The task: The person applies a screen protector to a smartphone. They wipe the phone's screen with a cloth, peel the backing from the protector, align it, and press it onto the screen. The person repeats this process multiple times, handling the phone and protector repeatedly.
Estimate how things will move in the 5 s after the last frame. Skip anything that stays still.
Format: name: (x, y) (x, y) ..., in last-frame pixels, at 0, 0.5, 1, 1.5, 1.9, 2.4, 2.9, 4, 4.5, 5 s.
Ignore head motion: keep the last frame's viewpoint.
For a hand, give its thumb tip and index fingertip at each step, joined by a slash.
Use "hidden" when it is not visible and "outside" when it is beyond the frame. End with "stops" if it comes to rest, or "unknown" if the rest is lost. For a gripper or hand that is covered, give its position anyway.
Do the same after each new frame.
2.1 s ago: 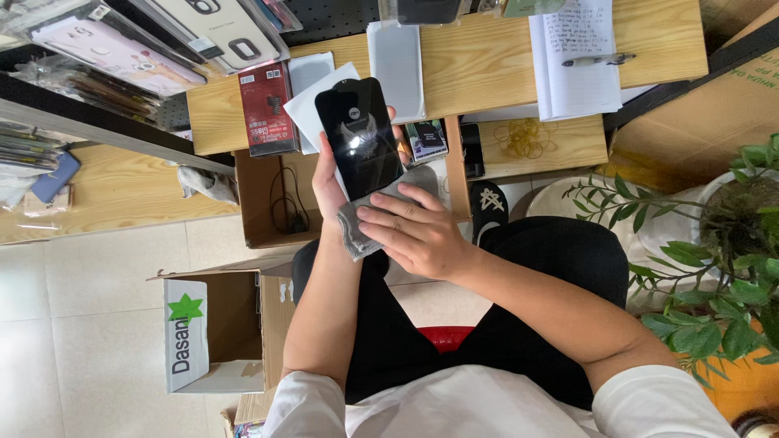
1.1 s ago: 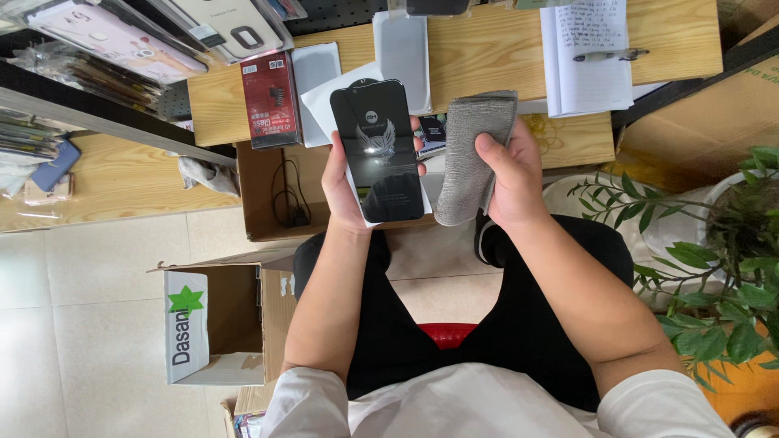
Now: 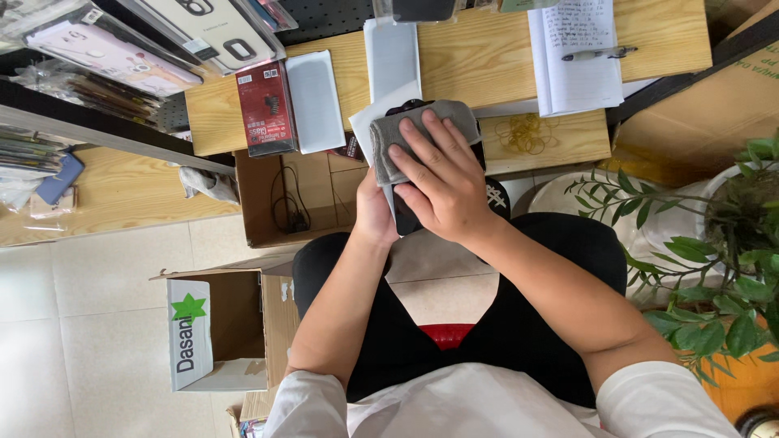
gray cleaning cloth: (422, 140) (392, 181) (378, 209) (461, 140) (486, 105) (481, 82) (492, 75) stops
black screen protector with eagle logo: (405, 170) (365, 146) (342, 140) (346, 143) (375, 156) (395, 165) (413, 170) (447, 196) (450, 203) (457, 201)
white paper sleeve: (371, 122) (314, 112) (283, 113) (283, 114) (318, 118) (344, 127) (363, 133) (403, 149) (411, 152) (417, 157)
left hand: (384, 149)/(406, 141) (320, 128)/(372, 102) (306, 132)/(344, 103) (303, 123)/(346, 91) (335, 141)/(388, 106) (356, 148)/(412, 115) (375, 134)/(428, 129) (414, 161)/(456, 157) (420, 165)/(461, 166) (432, 164)/(466, 171)
right hand: (395, 185)/(389, 151) (363, 231)/(351, 203) (378, 229)/(360, 230) (472, 119)/(469, 111) (482, 103)/(489, 92) (481, 88)/(486, 68) (478, 90)/(472, 135) (491, 184)/(419, 136) (496, 213)/(434, 137) (504, 218)/(441, 140)

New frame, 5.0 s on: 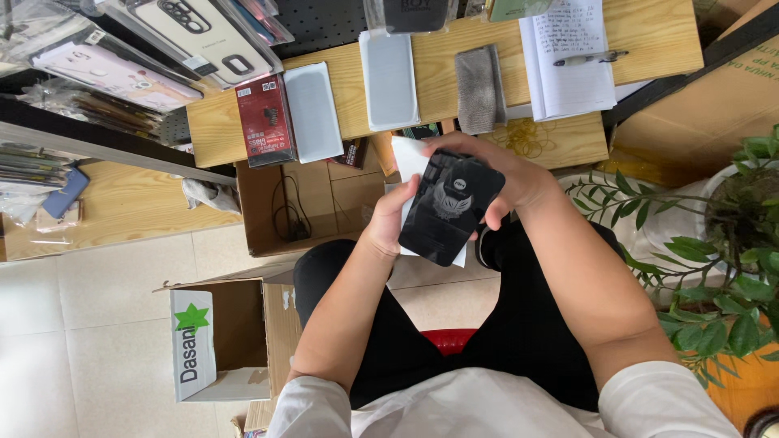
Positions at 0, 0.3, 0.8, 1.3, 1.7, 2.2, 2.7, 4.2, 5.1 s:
black screen protector with eagle logo: (450, 207) (508, 130) (547, 126) (532, 131) (519, 129) (548, 107) (536, 116) (488, 112) hidden
white paper sleeve: (410, 164) (388, 158) (411, 169) (414, 172) (425, 175) (444, 186) (454, 185) (464, 205) (444, 189)
left hand: (425, 171)/(458, 177) (377, 142)/(389, 158) (409, 157)/(381, 183) (407, 152)/(391, 176) (416, 160)/(387, 186) (443, 185)/(413, 199) (451, 195)/(439, 198) (423, 174)/(496, 168) (416, 148)/(471, 152)
right hand: (496, 222)/(433, 148) (558, 130)/(503, 60) (629, 87)/(531, 58) (604, 91)/(511, 73) (582, 82)/(488, 84) (629, 64)/(530, 57) (614, 71)/(510, 64) (544, 73)/(493, 47) (477, 124)/(450, 119)

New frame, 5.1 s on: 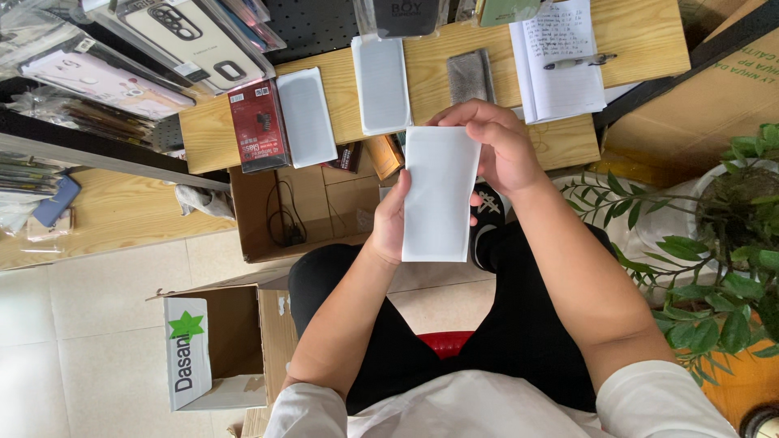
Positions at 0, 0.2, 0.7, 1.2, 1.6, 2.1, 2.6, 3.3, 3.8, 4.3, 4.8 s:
white paper sleeve: (438, 193) (439, 195) (442, 192) (402, 162) (410, 145) (406, 134) (409, 137) (407, 134) (391, 130) (409, 134) (409, 137)
left hand: (410, 153)/(465, 157) (408, 155)/(464, 160) (438, 171)/(453, 163) (395, 145)/(386, 138) (367, 143)/(355, 135) (400, 146)/(363, 134) (404, 145)/(360, 135) (380, 144)/(370, 140) (359, 136)/(332, 112) (360, 141)/(366, 130) (406, 150)/(371, 145)
right hand: (470, 129)/(443, 124) (463, 134)/(442, 134) (445, 129)/(443, 125) (419, 170)/(419, 172) (444, 129)/(451, 122) (427, 137)/(456, 119) (412, 144)/(464, 115) (445, 131)/(459, 127) (415, 166)/(428, 96) (442, 125)/(457, 114) (413, 148)/(465, 77)

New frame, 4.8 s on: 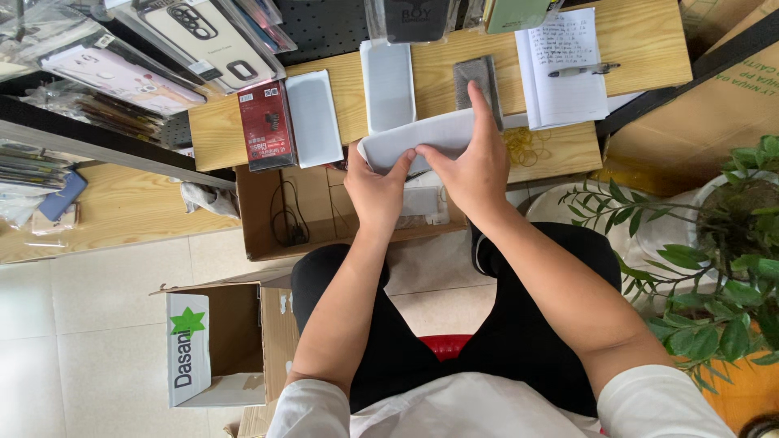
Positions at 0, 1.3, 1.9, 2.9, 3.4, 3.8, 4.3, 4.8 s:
white paper sleeve: (416, 140) (416, 86) (372, 94) (382, 84) stops
white paper sleeve: (314, 119) (314, 119) (314, 119) (314, 119) (313, 125) (312, 129) (393, 122) (375, 178)
left hand: (412, 153)/(378, 148) (367, 145)/(353, 128) (386, 156)/(382, 144) (313, 144)/(330, 164) (312, 161)/(313, 169) (314, 164)/(311, 172) (395, 168)/(387, 163) (339, 162)/(377, 108)
right hand: (419, 151)/(472, 83) (456, 109)/(450, 95) (402, 135)/(396, 112) (409, 145)/(409, 133) (421, 143)/(416, 138) (421, 151)/(416, 148) (404, 141)/(404, 143) (403, 196)/(394, 209)

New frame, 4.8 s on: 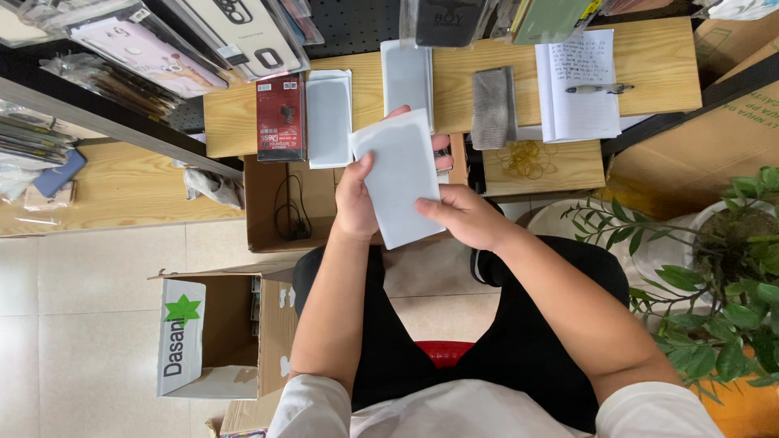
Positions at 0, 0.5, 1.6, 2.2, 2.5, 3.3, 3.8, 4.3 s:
white paper sleeve: (398, 178) (408, 167) (462, 200) (480, 206) (485, 217) (480, 243) (468, 262) (463, 246)
black screen protector with eagle logo: hidden hidden (477, 153) (503, 140) (509, 147) (499, 173) (470, 205) (451, 187)
left hand: (367, 159)/(406, 109) (366, 148)/(444, 138) (443, 166)/(485, 190) (462, 165)/(505, 202) (459, 172)/(513, 210) (460, 177)/(518, 195) (446, 163)/(506, 193) (421, 156)/(483, 167)
right hand: (421, 198)/(410, 211) (407, 208)/(408, 214) (490, 150)/(488, 154) (523, 121)/(520, 122) (554, 119)/(483, 116) (572, 91)/(499, 102) (510, 124)/(447, 141) (502, 116)/(500, 114)

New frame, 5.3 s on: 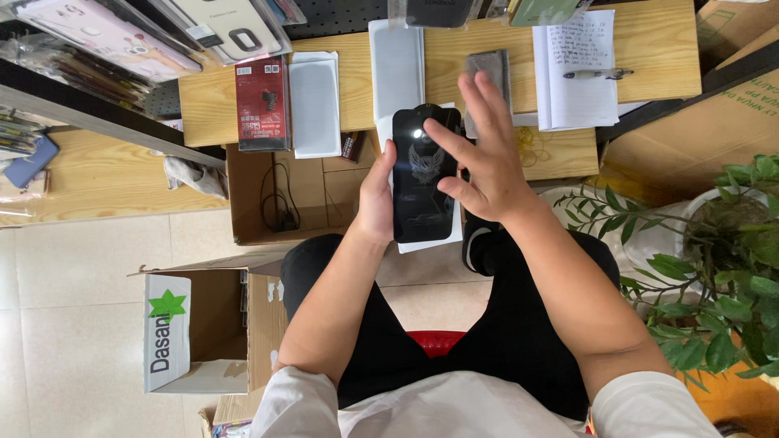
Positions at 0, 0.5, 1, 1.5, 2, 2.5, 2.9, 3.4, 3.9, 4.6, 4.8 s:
white paper sleeve: (431, 243) (382, 224) (404, 236) (421, 246) (384, 229) (417, 244) (421, 248) (426, 244) (431, 244) (433, 195) (428, 189)
black screen protector with eagle logo: (425, 174) (369, 146) (403, 162) (426, 179) (385, 151) (421, 180) (431, 187) (428, 179) (419, 175) (387, 163) (379, 162)
left hand: (391, 141)/(443, 139) (321, 117)/(386, 104) (364, 123)/(430, 124) (399, 145)/(455, 149) (339, 106)/(418, 109) (398, 139)/(445, 139) (415, 148)/(454, 143) (397, 144)/(452, 142) (378, 136)/(424, 123) (343, 116)/(400, 104) (323, 113)/(398, 96)
right hand: (444, 186)/(427, 123) (394, 258)/(361, 210) (414, 227)/(381, 182) (469, 164)/(457, 103) (389, 260)/(357, 215) (425, 205)/(399, 154) (456, 177)/(447, 113) (458, 165)/(451, 103) (461, 173)/(457, 103) (435, 193)/(416, 134) (430, 199)/(408, 144)

